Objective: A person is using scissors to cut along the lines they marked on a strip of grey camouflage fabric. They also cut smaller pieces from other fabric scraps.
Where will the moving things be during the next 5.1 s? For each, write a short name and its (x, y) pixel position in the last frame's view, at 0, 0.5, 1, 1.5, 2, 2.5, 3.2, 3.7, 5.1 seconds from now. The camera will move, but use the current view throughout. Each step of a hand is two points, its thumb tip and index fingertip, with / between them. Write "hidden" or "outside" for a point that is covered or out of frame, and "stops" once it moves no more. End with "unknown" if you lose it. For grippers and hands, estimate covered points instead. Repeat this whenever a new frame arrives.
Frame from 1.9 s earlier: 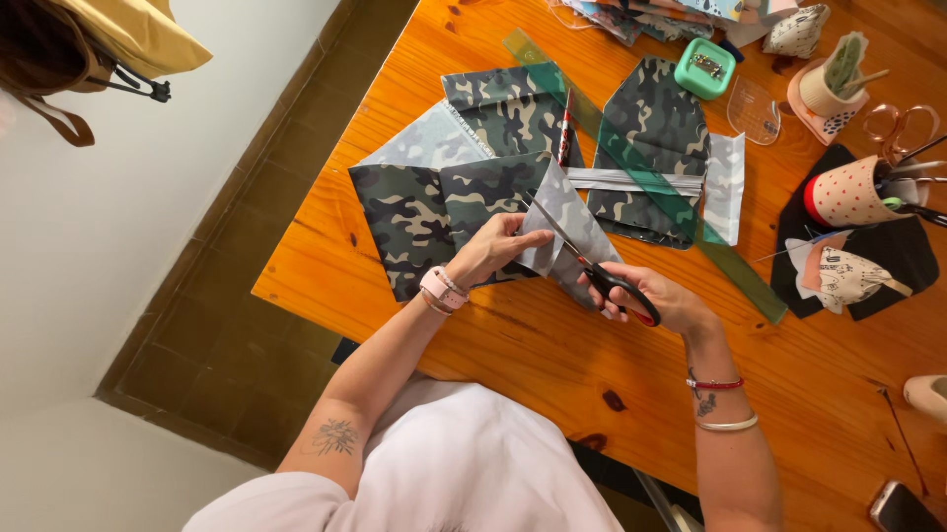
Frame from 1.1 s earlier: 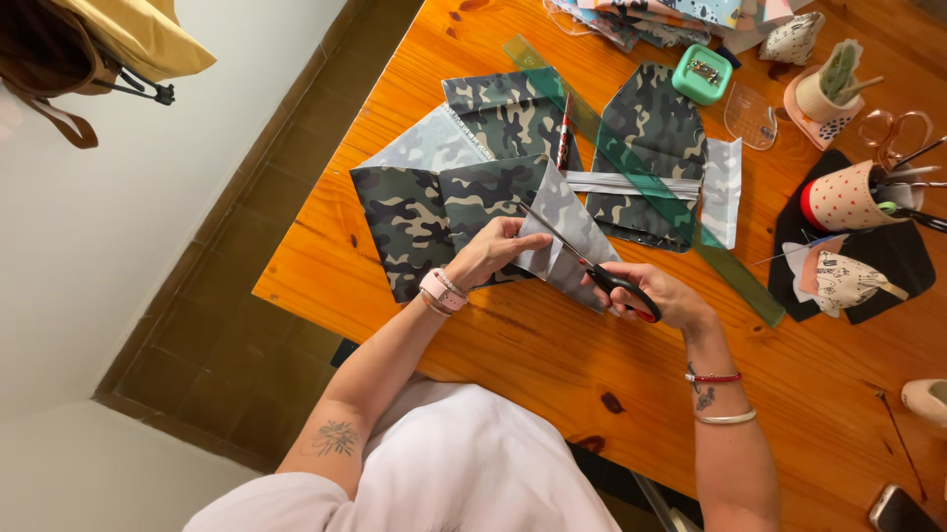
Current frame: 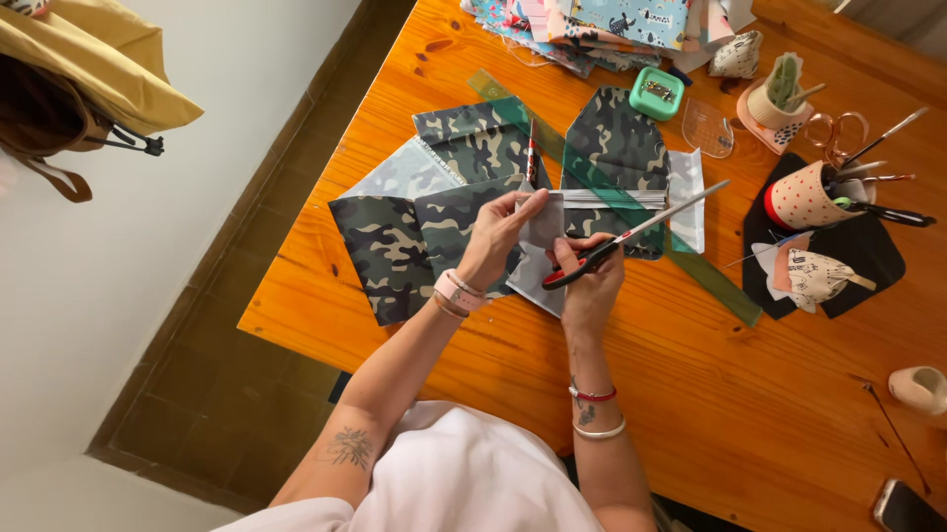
red and black handled scissors: (618, 241) (553, 279) (547, 275) (546, 273) (554, 266) (602, 243) (611, 240) (566, 276) (554, 271)
small grey-backed camouflage fabric piece: (542, 217) (542, 198) (546, 202) (549, 200) (559, 210) (562, 231) (553, 223) (543, 200) (543, 201)
left hand: (554, 194)/(555, 200) (539, 167)/(537, 184) (549, 172)/(544, 187) (549, 171)/(545, 186) (563, 186)/(557, 196) (579, 216)/(568, 221) (570, 223)/(556, 218) (566, 209)/(556, 180) (558, 202)/(551, 180)
right hand: (558, 238)/(583, 245) (556, 311)/(524, 287) (541, 301)/(521, 286) (530, 298)/(522, 294) (539, 289)/(527, 288) (562, 253)/(571, 246) (566, 244)/(574, 243) (554, 296)/(535, 285) (533, 298)/(529, 295)

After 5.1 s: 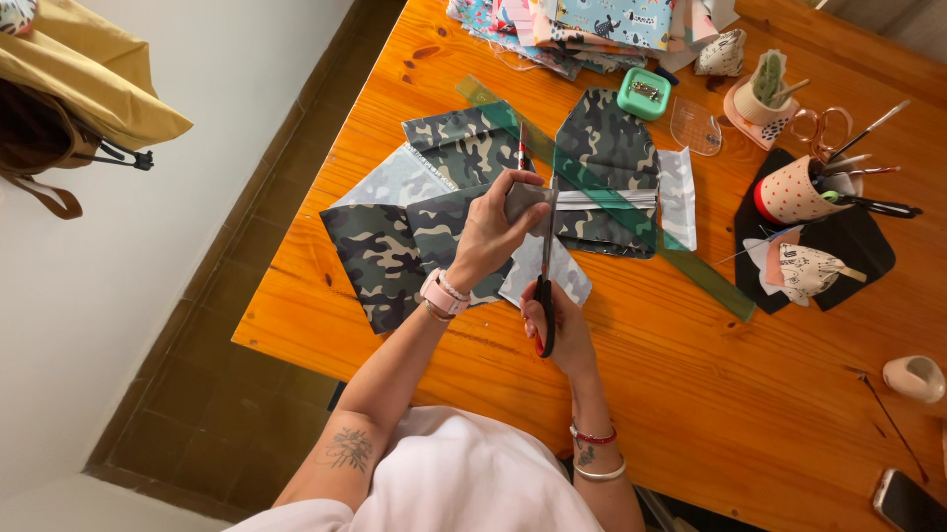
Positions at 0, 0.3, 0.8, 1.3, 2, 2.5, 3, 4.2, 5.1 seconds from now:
red and black handled scissors: (545, 273) (547, 272) (553, 272) (620, 245) (625, 251) (619, 250) (578, 272) (577, 251) (577, 251)
small grey-backed camouflage fabric piece: (531, 204) (533, 207) (530, 216) (550, 239) (549, 234) (544, 233) (547, 226) (563, 238) (565, 241)
left hand: (546, 204)/(538, 183) (552, 212)/(544, 187) (558, 224)/(546, 195) (547, 222)/(560, 231) (547, 250)/(552, 220) (547, 238)/(544, 212) (543, 232)/(529, 204) (557, 231)/(569, 223) (556, 238)/(562, 228)
right hand: (524, 300)/(521, 298) (524, 297)/(519, 296) (528, 293)/(526, 294) (562, 259)/(579, 246) (570, 260)/(587, 246) (565, 254)/(581, 241) (570, 293)/(590, 284) (571, 242)/(580, 242) (566, 245)/(588, 238)

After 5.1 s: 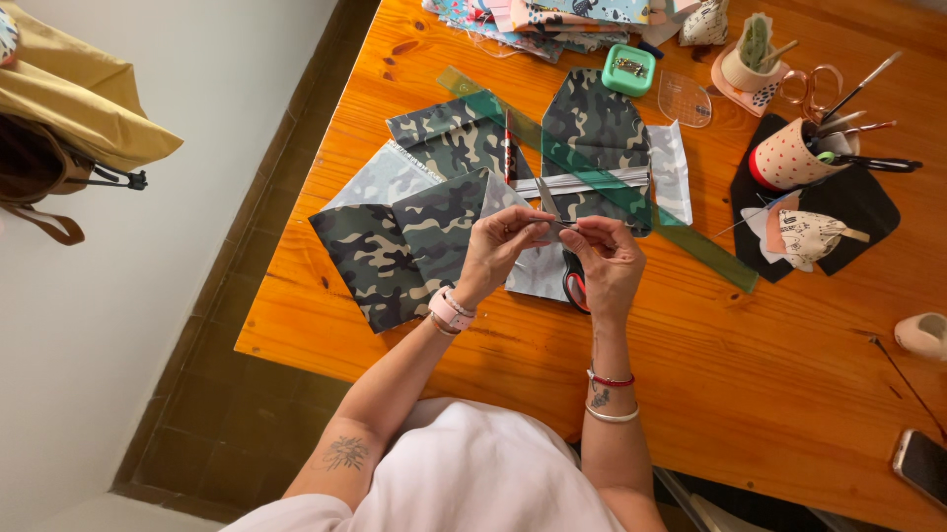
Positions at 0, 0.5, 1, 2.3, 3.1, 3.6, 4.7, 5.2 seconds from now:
small grey-backed camouflage fabric piece: (556, 226) (557, 227) (543, 224) (539, 256) (543, 244) (527, 226) (522, 174) (541, 192)
left hand: (547, 223)/(552, 213) (544, 222)/(549, 214) (559, 239)/(556, 218) (541, 246)/(544, 249) (543, 226)/(533, 243) (519, 205)/(513, 228) (528, 157)/(520, 176) (567, 194)/(554, 211)
right hand: (558, 230)/(579, 221) (560, 233)/(578, 223) (557, 230)/(574, 222) (550, 247)/(545, 249) (549, 231)/(551, 234) (520, 243)/(525, 230) (589, 286)/(592, 257) (550, 215)/(577, 207)

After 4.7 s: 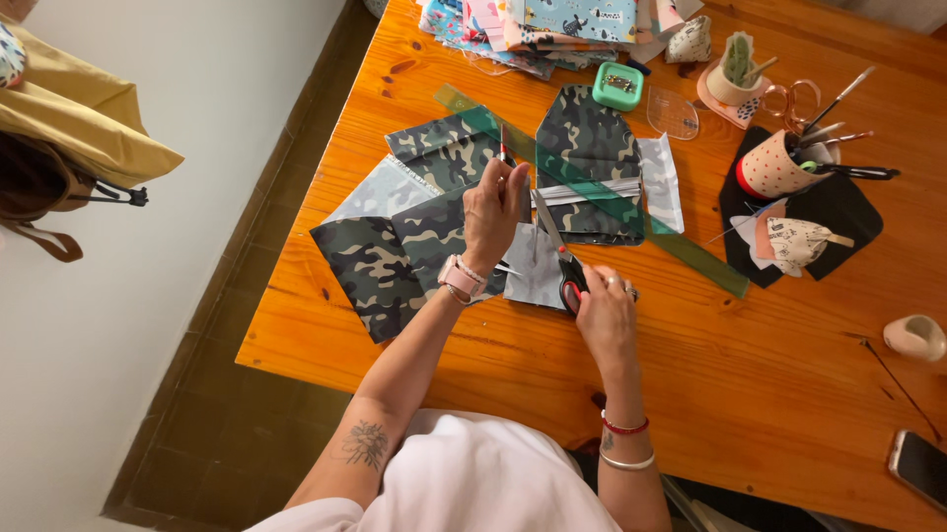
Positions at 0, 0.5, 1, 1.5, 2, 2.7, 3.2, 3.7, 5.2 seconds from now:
red and black handled scissors: (562, 253) (558, 253) (558, 253) (564, 245) (548, 258) (589, 202) (587, 205) (582, 206) (589, 213)
small grey-backed camouflage fabric piece: (516, 185) (535, 202) (520, 186) (514, 173) (521, 185) (532, 204) (529, 204) (528, 211) (532, 218)
left hand: (522, 169)/(514, 187) (560, 204)/(548, 220) (532, 197)/(526, 206) (523, 185)/(519, 195) (532, 188)/(531, 192) (543, 217)/(539, 222) (542, 212)/(536, 221) (528, 195)/(534, 194) (527, 200)/(534, 196)
right hand: (584, 293)/(586, 265) (544, 224)/(570, 216) (565, 242)/(569, 230) (575, 287)/(587, 255) (535, 288)/(537, 261) (547, 225)/(567, 213) (545, 225)/(566, 215) (538, 228)/(563, 221) (536, 230)/(563, 225)

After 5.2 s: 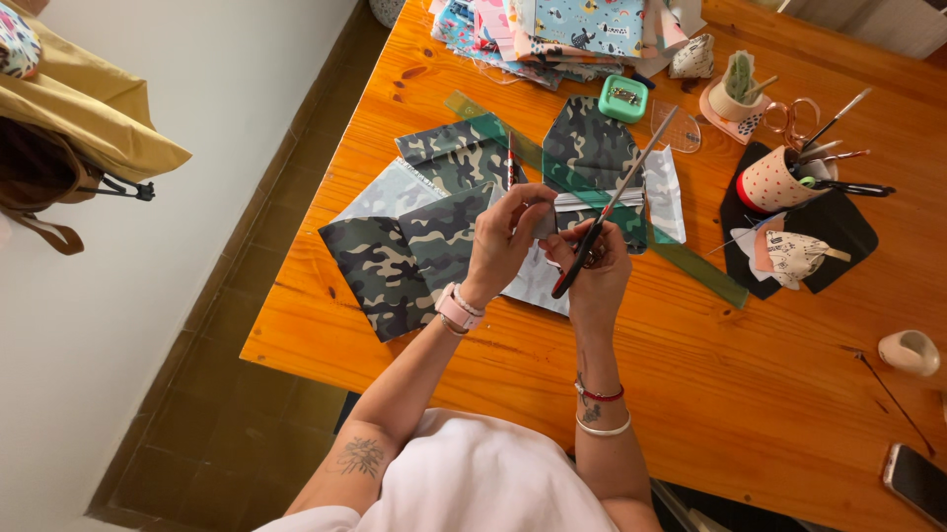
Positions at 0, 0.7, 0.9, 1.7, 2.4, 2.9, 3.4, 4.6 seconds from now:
red and black handled scissors: (604, 216) (608, 219) (613, 221) (562, 272) (567, 266) (565, 266) (563, 264) (626, 216)
small grey-backed camouflage fabric piece: (543, 222) (553, 215) (561, 215) (545, 204) (547, 205) (544, 200) (543, 197) (561, 225)
left hand: (539, 204)/(547, 199) (558, 218)/(564, 198) (565, 221)/(571, 199) (554, 203)/(559, 177) (558, 206)/(564, 180) (548, 206)/(519, 155) (549, 207)/(523, 159) (522, 223)/(533, 198)
right hand: (547, 233)/(573, 229) (554, 238)/(579, 233) (562, 241)/(583, 237) (555, 302)/(538, 280) (558, 297)/(545, 278) (550, 302)/(545, 280) (543, 298)/(545, 283) (563, 241)/(590, 232)

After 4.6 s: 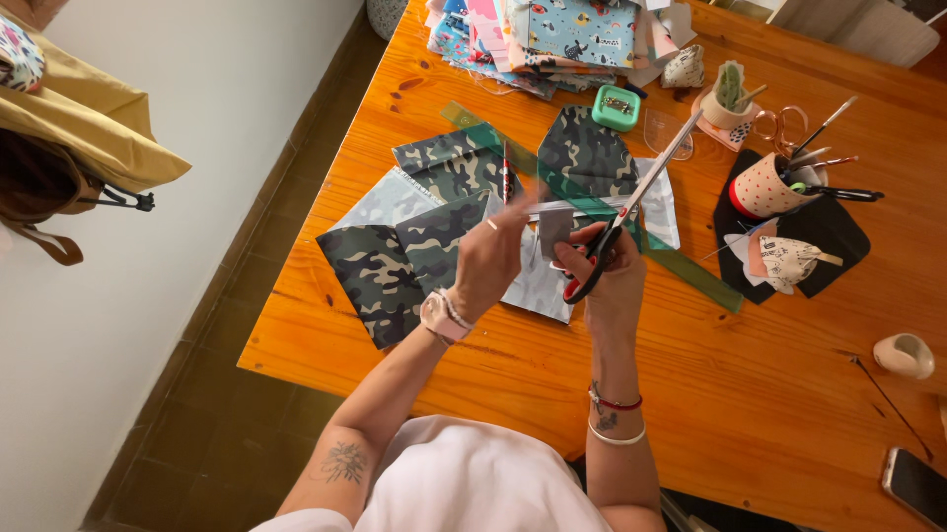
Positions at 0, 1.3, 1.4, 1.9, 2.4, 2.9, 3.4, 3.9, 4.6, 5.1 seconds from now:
red and black handled scissors: (618, 222) (570, 263) (562, 264) (556, 265) (561, 264) (561, 263) (606, 283) (650, 315) stops
small grey-backed camouflage fabric piece: (555, 231) (528, 197) (527, 198) (522, 199) (522, 200) (524, 201) (517, 204) (538, 218) (544, 266) (532, 275)
left hand: (515, 228)/(526, 204) (545, 208)/(540, 198) (544, 207)/(538, 197) (541, 209)/(535, 211) (544, 208)/(539, 207) (545, 208)/(537, 215) (540, 210)/(534, 211) (543, 225)/(550, 219) (556, 285)/(545, 281) (495, 235)/(471, 214)
right hand: (557, 247)/(584, 238) (542, 290)/(547, 266) (537, 301)/(539, 275) (540, 304)/(536, 279) (546, 306)/(542, 284) (545, 304)/(544, 284) (579, 318)/(609, 288) (618, 310)/(626, 292) (557, 265)/(563, 255) (540, 279)/(553, 272)

